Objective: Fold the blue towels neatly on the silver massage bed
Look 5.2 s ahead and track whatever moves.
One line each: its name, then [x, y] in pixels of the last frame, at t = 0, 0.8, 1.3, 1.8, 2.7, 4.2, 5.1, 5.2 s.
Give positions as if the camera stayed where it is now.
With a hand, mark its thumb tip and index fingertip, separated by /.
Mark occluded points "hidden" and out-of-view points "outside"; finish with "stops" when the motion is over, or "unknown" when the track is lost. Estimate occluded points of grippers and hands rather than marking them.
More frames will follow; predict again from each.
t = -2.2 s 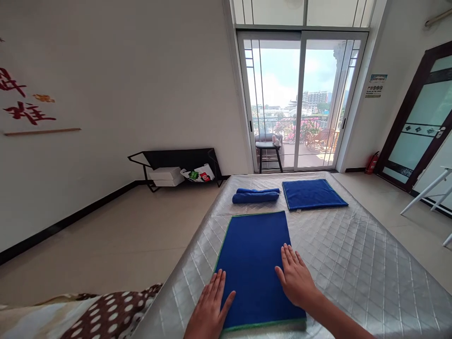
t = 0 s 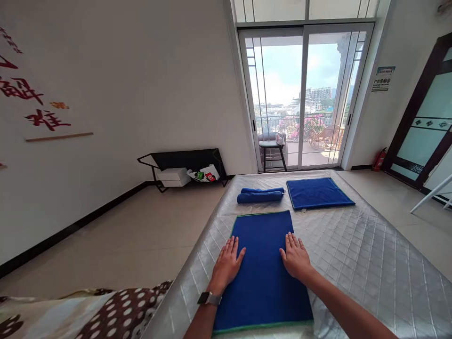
left hand: [243, 249]/[236, 238] [242, 251]/[236, 239] [242, 251]/[236, 239] [243, 251]/[236, 239] [241, 251]/[236, 239] [241, 251]/[236, 238] [268, 223]/[266, 216] [257, 223]/[253, 216]
right hand: [280, 246]/[285, 233] [278, 221]/[282, 211] stops

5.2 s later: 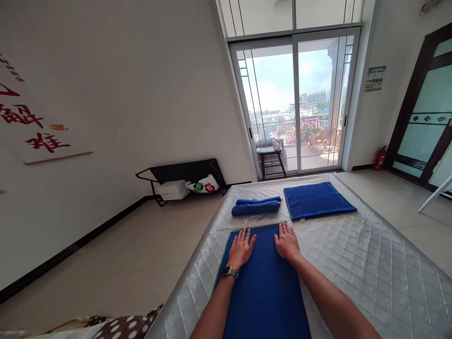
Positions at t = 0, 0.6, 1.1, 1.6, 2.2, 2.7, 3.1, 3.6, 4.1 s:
left hand: [253, 237]/[250, 229] [260, 235]/[255, 227] [251, 245]/[247, 235] [243, 246]/[235, 237] [270, 253]/[266, 240] [244, 278]/[236, 261] [243, 281]/[235, 263] [274, 273]/[270, 256] [238, 290]/[232, 270]
right hand: [275, 235]/[280, 223] [276, 234]/[280, 222] [275, 234]/[280, 222] [276, 237]/[279, 225] [277, 247]/[281, 233] [277, 246]/[281, 233] [279, 260]/[283, 244] [278, 273]/[282, 254] [277, 273]/[282, 254]

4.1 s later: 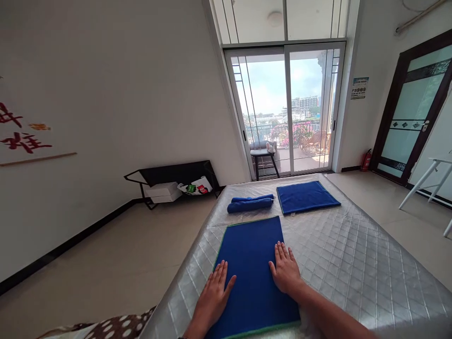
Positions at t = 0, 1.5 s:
left hand: [234, 277]/[228, 261] [226, 299]/[220, 275]
right hand: [270, 259]/[274, 244] [269, 290]/[276, 266]

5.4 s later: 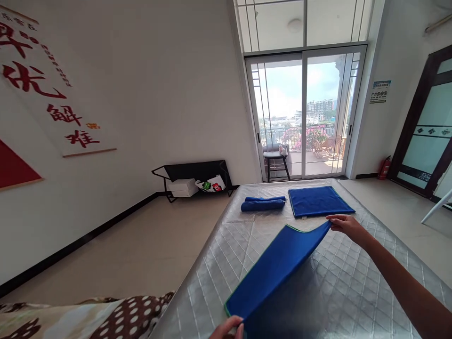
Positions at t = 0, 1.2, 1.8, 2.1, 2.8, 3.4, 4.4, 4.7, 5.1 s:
blue towel with green trim: [279, 266] hidden [319, 168] [318, 196] [318, 199] stops

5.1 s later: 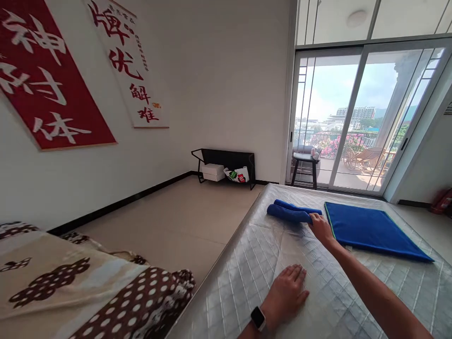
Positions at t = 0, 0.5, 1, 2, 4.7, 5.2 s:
blue towel with white tag: [290, 215] [298, 266] [312, 281] [307, 274] [345, 261] [336, 323]
left hand: [308, 289]/[308, 270] [315, 290]/[305, 276] [323, 302]/[320, 304] [325, 317]/[318, 309] unknown
right hand: [310, 222]/[307, 215] [315, 313]/[308, 284] [339, 329]/[333, 298] [331, 331]/[335, 311] outside outside

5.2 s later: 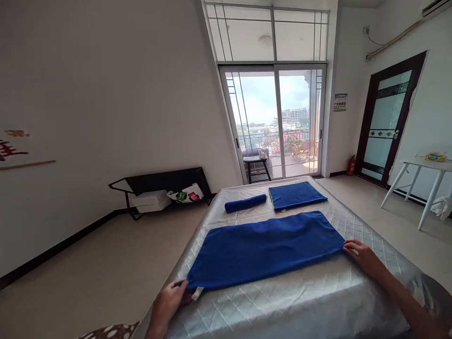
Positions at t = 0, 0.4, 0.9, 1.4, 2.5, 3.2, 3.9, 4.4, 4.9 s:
left hand: [189, 275]/[187, 279] [182, 287]/[179, 297] [211, 251]/[211, 249] [221, 242]/[219, 233] [222, 240]/[219, 232] [216, 249]/[219, 240] stops
right hand: [344, 245]/[342, 251] [350, 253]/[351, 259] [308, 222]/[306, 217] [308, 217]/[309, 211] [306, 219]/[308, 213] [317, 217]/[321, 210] [317, 217]/[320, 210] [317, 217]/[320, 211] [308, 216]/[308, 209]

